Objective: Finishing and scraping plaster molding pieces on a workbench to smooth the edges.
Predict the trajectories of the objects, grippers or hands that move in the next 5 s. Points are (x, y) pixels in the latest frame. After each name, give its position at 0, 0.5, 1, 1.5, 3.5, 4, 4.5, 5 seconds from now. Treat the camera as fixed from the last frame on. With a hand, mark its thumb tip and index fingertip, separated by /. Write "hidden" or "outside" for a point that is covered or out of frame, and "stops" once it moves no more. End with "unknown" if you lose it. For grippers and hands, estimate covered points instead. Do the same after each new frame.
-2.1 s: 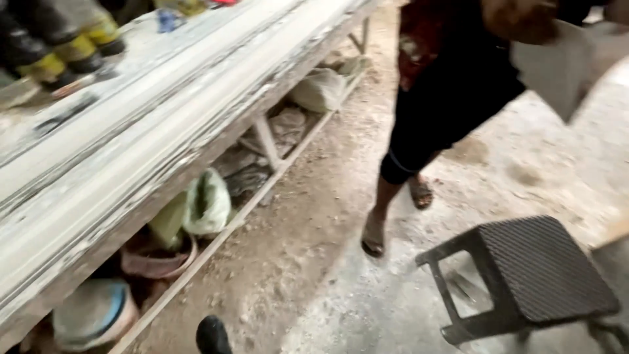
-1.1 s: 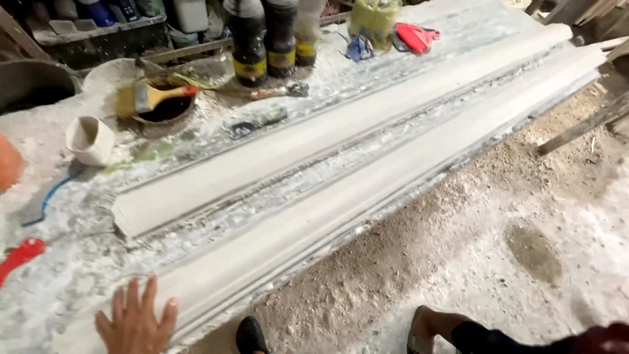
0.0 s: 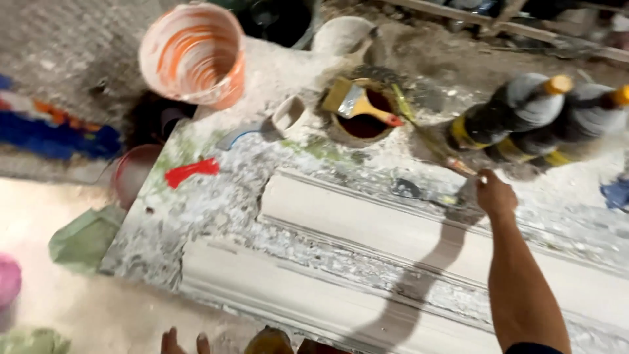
red-handled metal scraper: (468, 171) (506, 236) (369, 292) (274, 257) (306, 265) (281, 267) (343, 294) (495, 329)
flat red plastic tool: (192, 172) (192, 172) (192, 172) (192, 172) (192, 172) (214, 162) (243, 148) hidden
right hand: (477, 184)/(479, 175) (525, 259)/(528, 258) (359, 296)/(364, 302) (250, 255)/(264, 258) (325, 257)/(337, 260) (306, 265)/(319, 270) (391, 292)/(398, 294) (546, 331)/(538, 329)

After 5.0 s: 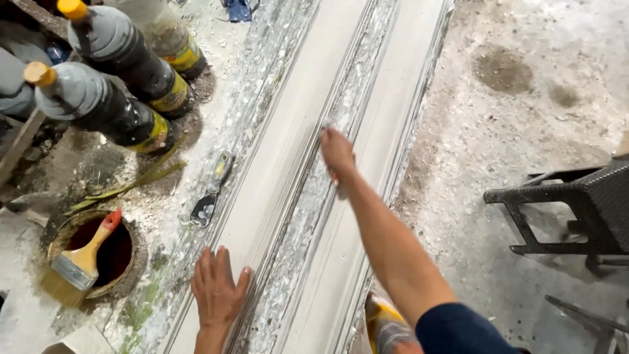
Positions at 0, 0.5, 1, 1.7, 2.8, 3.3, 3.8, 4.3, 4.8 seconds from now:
red-handled metal scraper: (330, 157) (319, 169) (308, 178) (393, 11) outside outside outside outside outside
putty knife with black and yellow handle: (212, 190) (203, 183) (185, 164) stops
left hand: (244, 271)/(218, 249) (208, 193)/(198, 179) (276, 183)/(251, 165) (311, 86)/(283, 74) outside outside outside outside outside
right hand: (319, 135)/(322, 135) (314, 147)/(319, 140) (311, 152)/(315, 147) outside outside outside outside outside outside

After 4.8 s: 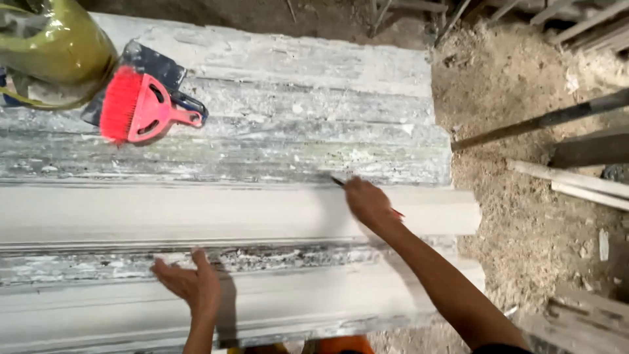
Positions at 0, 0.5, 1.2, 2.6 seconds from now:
red-handled metal scraper: (362, 196) (421, 206) (214, 131) outside
left hand: (197, 252)/(155, 265) (199, 268)/(156, 276) outside outside
right hand: (353, 198)/(353, 193) (404, 201)/(401, 194) (210, 145)/(184, 139) outside

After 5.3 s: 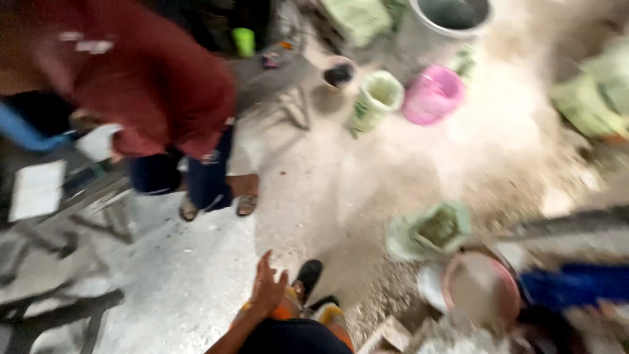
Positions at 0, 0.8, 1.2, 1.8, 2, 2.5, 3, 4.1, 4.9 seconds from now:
red-handled metal scraper: hidden outside outside outside outside outside outside outside (519, 302)
left hand: (287, 272)/(269, 250) (412, 295)/(405, 272) outside/(455, 331) outside outside outside outside (518, 316)/(523, 313) (503, 259)/(492, 272)
right hand: (471, 322)/(468, 333) outside outside outside outside outside outside outside (515, 294)/(512, 299)

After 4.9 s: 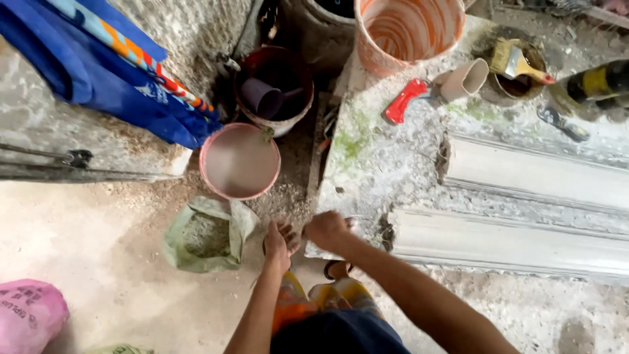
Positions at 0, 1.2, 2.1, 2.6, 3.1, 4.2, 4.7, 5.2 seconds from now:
red-handled metal scraper: (326, 230) (387, 279) (401, 275) (415, 277) (403, 272) (475, 272) (485, 268) (518, 270)
left hand: (272, 222)/(285, 222) (396, 263)/(412, 228) (410, 255)/(429, 227) (402, 261)/(423, 220) (407, 260)/(436, 227) (471, 254)/(496, 232) (474, 253)/(496, 233) (482, 251)/(501, 230)
right hand: (320, 235)/(324, 235) (399, 267)/(404, 269) (422, 268)/(422, 270) (433, 267)/(433, 269) (418, 264)/(416, 266) (493, 266)/(490, 263) (497, 263)/(500, 266) (532, 263)/(531, 266)

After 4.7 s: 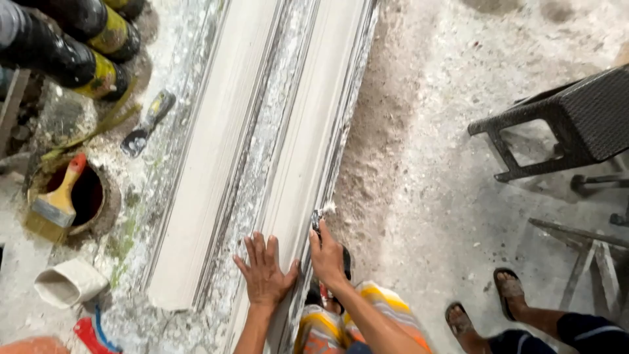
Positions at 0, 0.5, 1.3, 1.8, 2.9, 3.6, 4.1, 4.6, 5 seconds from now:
red-handled metal scraper: (319, 246) (335, 186) (374, 48) (373, 35) outside outside outside outside outside
left hand: (296, 262)/(270, 236) (293, 257)/(266, 233) (325, 105)/(296, 75) (327, 100)/(303, 77) (321, 67)/(296, 47) outside outside outside outside
right hand: (317, 226)/(325, 214) (328, 167)/(335, 159) (366, 22)/(367, 25) (365, 14)/(362, 24) outside outside outside outside outside

